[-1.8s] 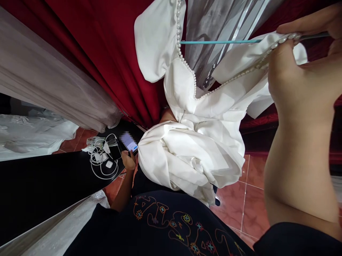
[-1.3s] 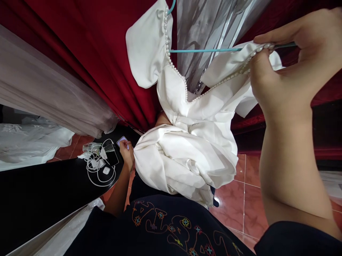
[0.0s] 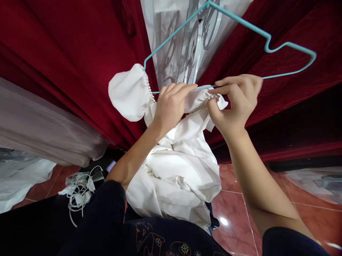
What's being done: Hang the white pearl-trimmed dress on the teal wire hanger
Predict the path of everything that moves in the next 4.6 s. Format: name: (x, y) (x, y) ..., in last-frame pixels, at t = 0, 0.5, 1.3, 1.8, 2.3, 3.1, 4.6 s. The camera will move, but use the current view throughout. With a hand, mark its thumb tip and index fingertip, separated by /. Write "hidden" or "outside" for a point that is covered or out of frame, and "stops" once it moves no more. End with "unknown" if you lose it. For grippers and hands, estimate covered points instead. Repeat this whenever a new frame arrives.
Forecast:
teal wire hanger: (216, 53) (201, 55) (199, 56) (198, 56) (198, 56) (202, 52) (208, 54)
left hand: (182, 92)/(197, 88) (171, 94)/(188, 93) (175, 97)/(188, 94) (124, 66)/(132, 54) (140, 107)/(145, 106) (159, 97)/(175, 90) (109, 37)/(104, 46)
right hand: (215, 97)/(212, 95) (319, 69)/(321, 52) (184, 101)/(182, 88) (185, 96)/(179, 93) (186, 94)/(182, 94) (269, 58)/(269, 47) (208, 95)/(202, 95)

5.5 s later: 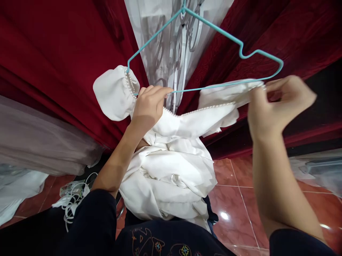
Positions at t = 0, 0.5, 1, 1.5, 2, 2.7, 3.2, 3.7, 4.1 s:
left hand: (160, 97)/(173, 95) (160, 99)/(174, 95) (160, 99)/(173, 97) (143, 85)/(150, 75) (148, 108)/(156, 102) (149, 97)/(156, 96) (147, 96)/(153, 96) (151, 106)/(157, 104) (116, 92)/(108, 93)

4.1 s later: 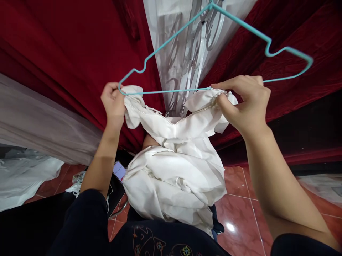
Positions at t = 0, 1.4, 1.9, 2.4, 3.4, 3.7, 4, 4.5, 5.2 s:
teal wire hanger: (209, 53) (214, 74) (215, 74) (204, 59) (204, 56) (200, 56) (204, 56) (209, 52) (210, 53)
left hand: (128, 89)/(121, 90) (182, 95)/(198, 95) (184, 97)/(200, 97) (179, 96)/(193, 97) (116, 89)/(120, 83) (166, 108)/(177, 105) (167, 95)/(175, 92) (169, 98)/(177, 96) (166, 97)/(176, 95)

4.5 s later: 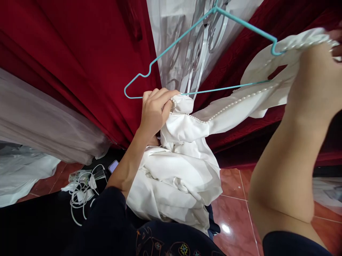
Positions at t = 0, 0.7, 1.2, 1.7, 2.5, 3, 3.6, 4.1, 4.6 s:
teal wire hanger: (211, 55) (212, 56) (215, 59) (209, 59) (210, 58) (202, 58) (199, 57) (200, 56) (202, 58)
left hand: (170, 99)/(178, 97) (167, 97)/(177, 96) (163, 114)/(168, 104) (100, 58)/(103, 66) (181, 96)/(194, 95) (172, 96)/(187, 96) (170, 96)/(186, 96) (170, 97)/(186, 95) (173, 98)/(189, 97)

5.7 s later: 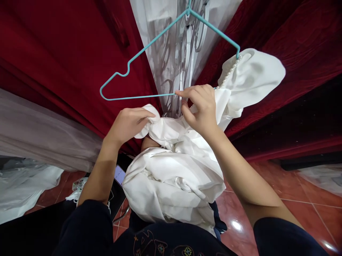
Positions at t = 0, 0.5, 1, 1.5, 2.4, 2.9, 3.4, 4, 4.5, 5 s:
teal wire hanger: (186, 58) (194, 54) (194, 56) (185, 58) (196, 53) (198, 57) (196, 58) (194, 56) (189, 56) (188, 56)
left hand: (147, 118)/(155, 118) (154, 102)/(166, 96) (154, 102)/(167, 97) (146, 98)/(157, 96) (146, 115)/(152, 113) (103, 67)/(105, 60) (108, 57)/(115, 41) (171, 88)/(184, 82) (173, 94)/(185, 95) (172, 97)/(185, 97)
right hand: (185, 102)/(175, 96) (222, 76)/(246, 48) (279, 47)/(271, 40) unknown

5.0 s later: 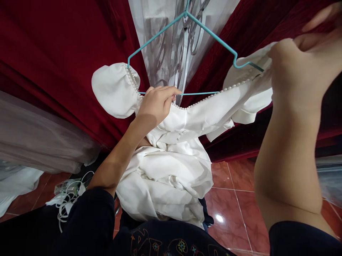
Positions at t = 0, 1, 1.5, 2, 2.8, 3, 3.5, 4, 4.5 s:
left hand: (168, 97)/(180, 98) (166, 97)/(178, 97) (118, 80)/(131, 69) (124, 108)/(132, 109) (141, 85)/(151, 76) (148, 90)/(158, 83) (148, 95)/(157, 90) (147, 97)/(156, 94) (150, 97)/(159, 95)
right hand: (276, 50)/(293, 41) (175, 104)/(176, 90) (184, 97)/(180, 95) (181, 94)/(181, 96) (184, 97)/(178, 94) (183, 98)/(177, 94) (216, 73)/(230, 56) unknown

